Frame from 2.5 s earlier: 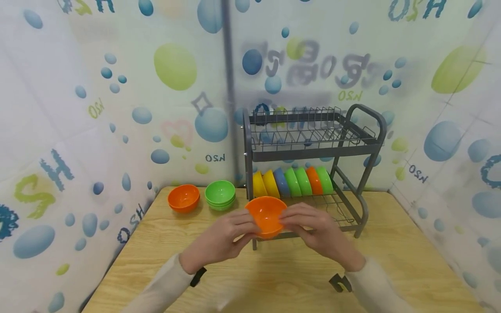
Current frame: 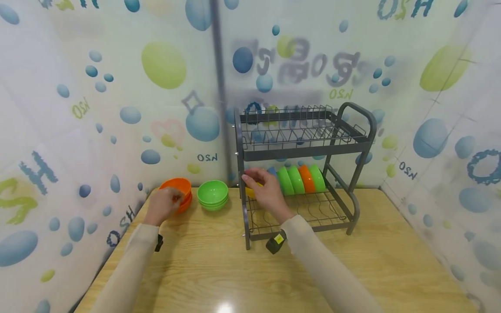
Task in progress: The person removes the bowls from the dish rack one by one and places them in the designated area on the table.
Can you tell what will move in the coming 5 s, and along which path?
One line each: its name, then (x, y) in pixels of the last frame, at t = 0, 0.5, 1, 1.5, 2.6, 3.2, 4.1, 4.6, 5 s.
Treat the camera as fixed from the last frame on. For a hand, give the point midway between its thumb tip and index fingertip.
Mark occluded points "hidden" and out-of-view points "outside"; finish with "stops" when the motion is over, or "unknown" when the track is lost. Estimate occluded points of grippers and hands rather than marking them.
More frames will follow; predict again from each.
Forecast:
left hand: (178, 198) (179, 203) (179, 203) (185, 193) (224, 174) (242, 167) (243, 171) stops
right hand: (239, 175) (239, 175) (239, 175) (239, 175) (247, 179) (250, 183) (252, 185) (255, 184) (258, 183)

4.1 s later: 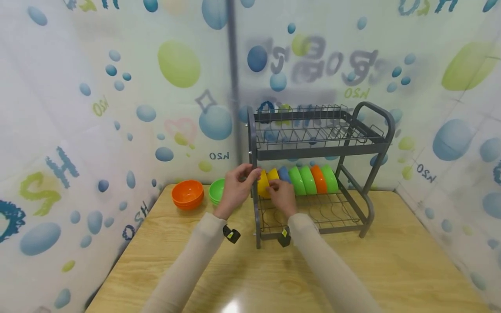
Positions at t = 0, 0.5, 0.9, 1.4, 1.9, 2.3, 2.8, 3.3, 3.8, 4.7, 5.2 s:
yellow plastic bowl: (264, 185) (266, 184) (267, 183) (270, 179) (272, 178) (275, 183) (277, 190) (284, 199) (281, 207) (276, 217) (264, 215)
left hand: (256, 170) (257, 171) (257, 170) (257, 171) (256, 171) (256, 171) (257, 171) (251, 175) (262, 204) (265, 238) (254, 233)
right hand: (263, 185) (266, 183) (270, 182) (275, 181) (277, 182) (283, 188) (288, 199) (296, 206) (293, 216) (287, 225) (277, 222)

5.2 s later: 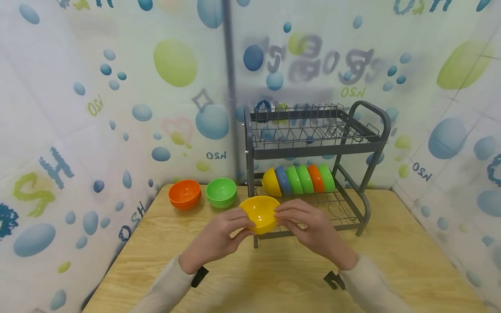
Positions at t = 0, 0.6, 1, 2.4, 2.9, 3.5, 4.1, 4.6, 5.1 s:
yellow plastic bowl: (260, 214) (233, 200) (224, 199) (225, 219) (225, 219) (229, 220) stops
left hand: (251, 232) (227, 219) (222, 219) (220, 235) (221, 237) (228, 221) (238, 199) (242, 182) (249, 169)
right hand: (273, 221) (264, 190) (258, 175) (247, 171) (247, 171) (246, 171) (246, 172) (254, 170) (266, 175)

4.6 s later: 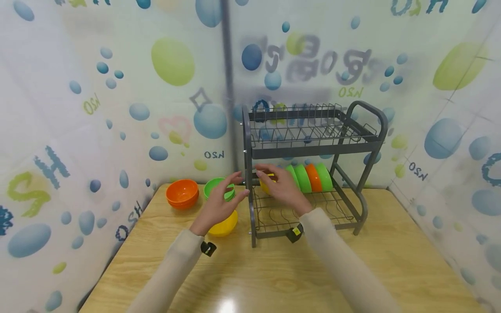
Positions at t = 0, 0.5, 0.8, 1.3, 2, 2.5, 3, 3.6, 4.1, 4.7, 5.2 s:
yellow plastic bowl: (266, 184) (266, 184) (268, 181) (268, 181) (268, 181) (267, 181) (266, 179) (269, 180) (274, 185) (278, 190) (279, 194)
left hand: (240, 182) (247, 168) (250, 164) (250, 163) (249, 164) (249, 164) (250, 163) (250, 164) (250, 164) (249, 165) (248, 187)
right hand: (252, 170) (264, 174) (268, 177) (268, 178) (268, 181) (269, 182) (270, 181) (276, 186) (281, 192) (287, 200) (288, 208)

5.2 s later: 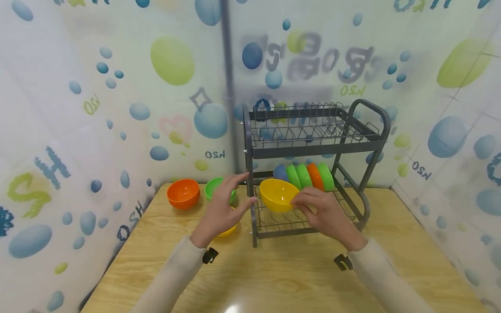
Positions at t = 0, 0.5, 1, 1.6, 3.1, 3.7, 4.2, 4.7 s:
yellow plastic bowl: (279, 195) (272, 206) (264, 214) (244, 212) (222, 212) (223, 217) (224, 217) (221, 214)
left hand: (249, 187) (262, 224) (257, 228) (244, 224) (217, 226) (217, 233) (220, 232) (228, 220)
right hand: (288, 208) (284, 219) (279, 222) (264, 209) (246, 171) stops

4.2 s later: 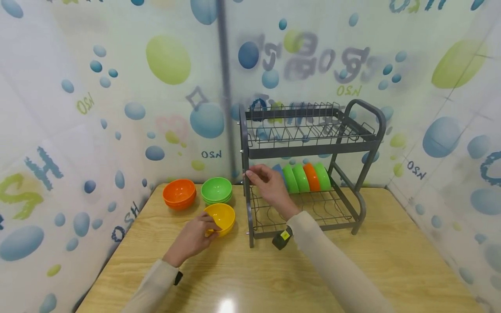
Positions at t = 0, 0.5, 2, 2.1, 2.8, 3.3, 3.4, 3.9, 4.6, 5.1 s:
blue plastic bowl: (279, 173) (279, 173) (277, 178) (277, 178) (277, 178) (279, 178) (280, 178) (278, 181) (274, 189) (277, 192)
left hand: (216, 233) (224, 220) (248, 166) (247, 167) (246, 167) (247, 167) (247, 167) (247, 167) (247, 166) (246, 170)
right hand: (242, 172) (242, 172) (278, 178) (279, 179) (278, 182) (284, 181) (284, 181) (284, 183) (282, 194) (288, 199)

